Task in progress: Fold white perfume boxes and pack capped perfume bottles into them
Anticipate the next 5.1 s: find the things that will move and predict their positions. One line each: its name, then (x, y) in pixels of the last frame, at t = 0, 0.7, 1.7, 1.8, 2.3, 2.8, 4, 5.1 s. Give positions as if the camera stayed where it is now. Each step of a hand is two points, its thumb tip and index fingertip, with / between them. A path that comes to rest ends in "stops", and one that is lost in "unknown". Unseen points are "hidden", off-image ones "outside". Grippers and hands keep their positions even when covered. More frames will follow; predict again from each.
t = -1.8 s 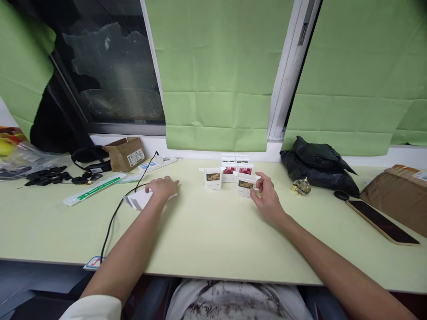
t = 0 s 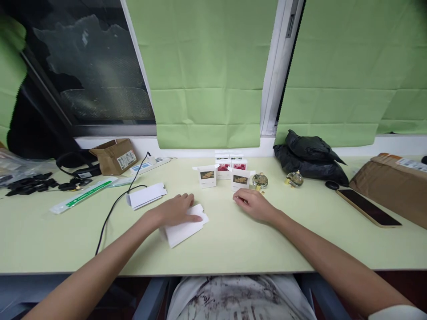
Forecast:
white cardboard insert: (185, 227) (223, 207) (226, 185) (228, 185) (225, 183) (228, 192) (228, 194) (220, 185)
left hand: (202, 218)/(193, 209) (221, 186)/(222, 190) (224, 193)/(226, 189) (224, 192)/(226, 188) (224, 191)/(223, 186) (232, 206)/(232, 193) (235, 210)/(234, 200) (222, 188)/(222, 194)
right hand: (237, 199)/(235, 203) (236, 195)/(234, 198) (243, 187)/(242, 172) (245, 184)/(240, 174) (245, 186)/(247, 186) (233, 200)/(231, 191) (237, 193)/(237, 202) (234, 199)/(239, 207)

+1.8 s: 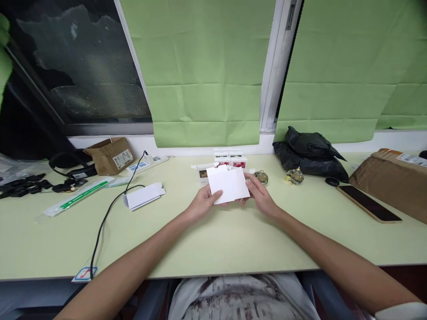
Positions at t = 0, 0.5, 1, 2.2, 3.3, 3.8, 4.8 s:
white cardboard insert: (228, 184) (226, 182) (228, 191) (229, 192) (221, 184) (230, 188) (228, 195)
left hand: (224, 190)/(226, 186) (224, 190)/(223, 184) (233, 204)/(232, 191) (236, 208)/(234, 199) (222, 186)/(222, 193) (229, 197)/(226, 193) (221, 197)/(221, 193)
right hand: (245, 182)/(240, 171) (245, 184)/(248, 184) (234, 199)/(231, 189) (237, 191)/(237, 201) (234, 197)/(240, 205) (234, 196)/(241, 197) (235, 201)/(235, 189)

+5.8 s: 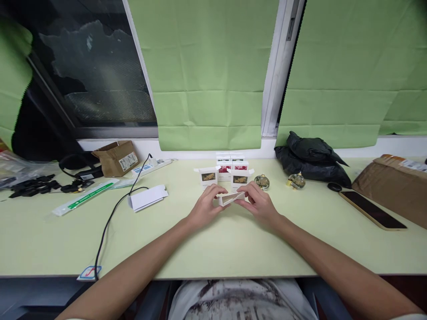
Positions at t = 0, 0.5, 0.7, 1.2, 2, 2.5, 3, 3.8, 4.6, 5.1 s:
white perfume box with yellow picture: (208, 177) (208, 177) (208, 177) (209, 180) (226, 195) (227, 196) (227, 195) (229, 200) stops
white cardboard insert: (230, 198) (232, 195) (233, 193) (233, 189) (235, 189) (236, 191) (236, 188) (236, 192) (232, 198) (231, 198)
left hand: (228, 204)/(228, 195) (214, 193)/(215, 185) (205, 180)/(194, 174) (208, 183)/(202, 175) (214, 195)/(221, 185) (215, 197)/(222, 188) (216, 196)/(222, 187) (218, 200)/(224, 190) stops
right hand: (237, 201)/(237, 193) (240, 196)/(240, 190) (242, 194)/(240, 189) (247, 190)/(246, 186) (248, 191)/(248, 186) (248, 192)/(247, 188) (249, 190)/(248, 185) (247, 192)/(243, 187) (245, 199)/(240, 200) (241, 201)/(238, 201)

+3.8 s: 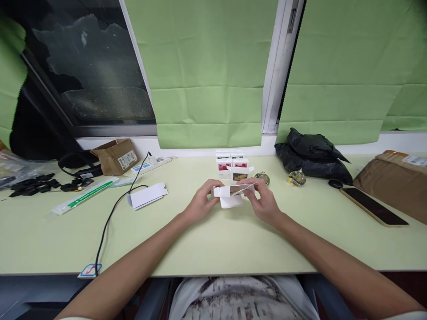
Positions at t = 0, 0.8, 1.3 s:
right hand: (246, 190)/(243, 184) (245, 197)/(240, 198) (241, 198)/(238, 199)

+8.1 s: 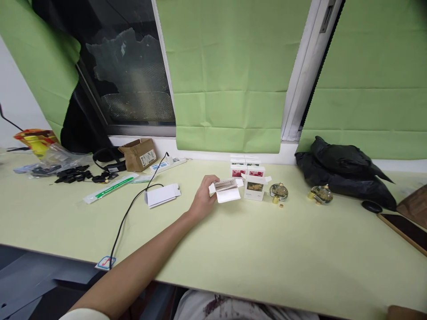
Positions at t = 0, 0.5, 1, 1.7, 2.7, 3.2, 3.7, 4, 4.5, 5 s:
white perfume box with yellow picture: (227, 190) (219, 184) stops
white cardboard insert: (163, 196) (163, 196) (163, 196) (163, 196) (163, 196) (170, 193) (193, 221) (235, 206) (244, 212) (237, 198)
left hand: (217, 191)/(219, 181) (219, 184)/(213, 177) (218, 185)/(213, 176) (219, 186)/(206, 169) (220, 188)/(207, 167) (172, 184)/(168, 177) (201, 216)/(198, 207) (237, 194)/(237, 196) (236, 194)/(241, 197) (225, 185)/(234, 186)

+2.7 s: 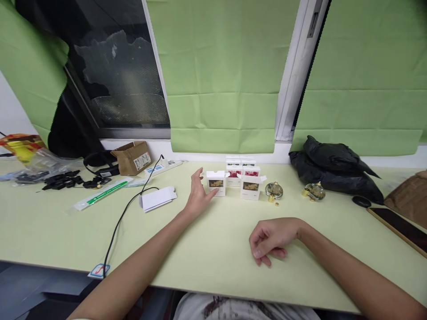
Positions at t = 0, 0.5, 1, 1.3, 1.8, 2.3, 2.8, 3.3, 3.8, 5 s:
white cardboard insert: (158, 198) (166, 196) (190, 223) (231, 206) (241, 212) (233, 198) (240, 196) (236, 194) (237, 201) (238, 201)
left hand: (217, 189)/(203, 169) (168, 186)/(164, 180) (198, 218)/(195, 209) (233, 194)/(234, 196) (232, 195)/(238, 197) (221, 186)/(230, 187) (238, 204)/(238, 200) (236, 201)/(234, 196) (241, 211)/(241, 201) (245, 218)/(244, 207)
right hand: (259, 259)/(260, 263) (258, 258)/(257, 257) (256, 258)/(255, 256) (243, 223)/(243, 224) (252, 200)/(251, 195) (240, 218)/(238, 212) (250, 203)/(249, 189) (254, 198)/(247, 197) (246, 207)/(249, 207) (248, 203)/(252, 217)

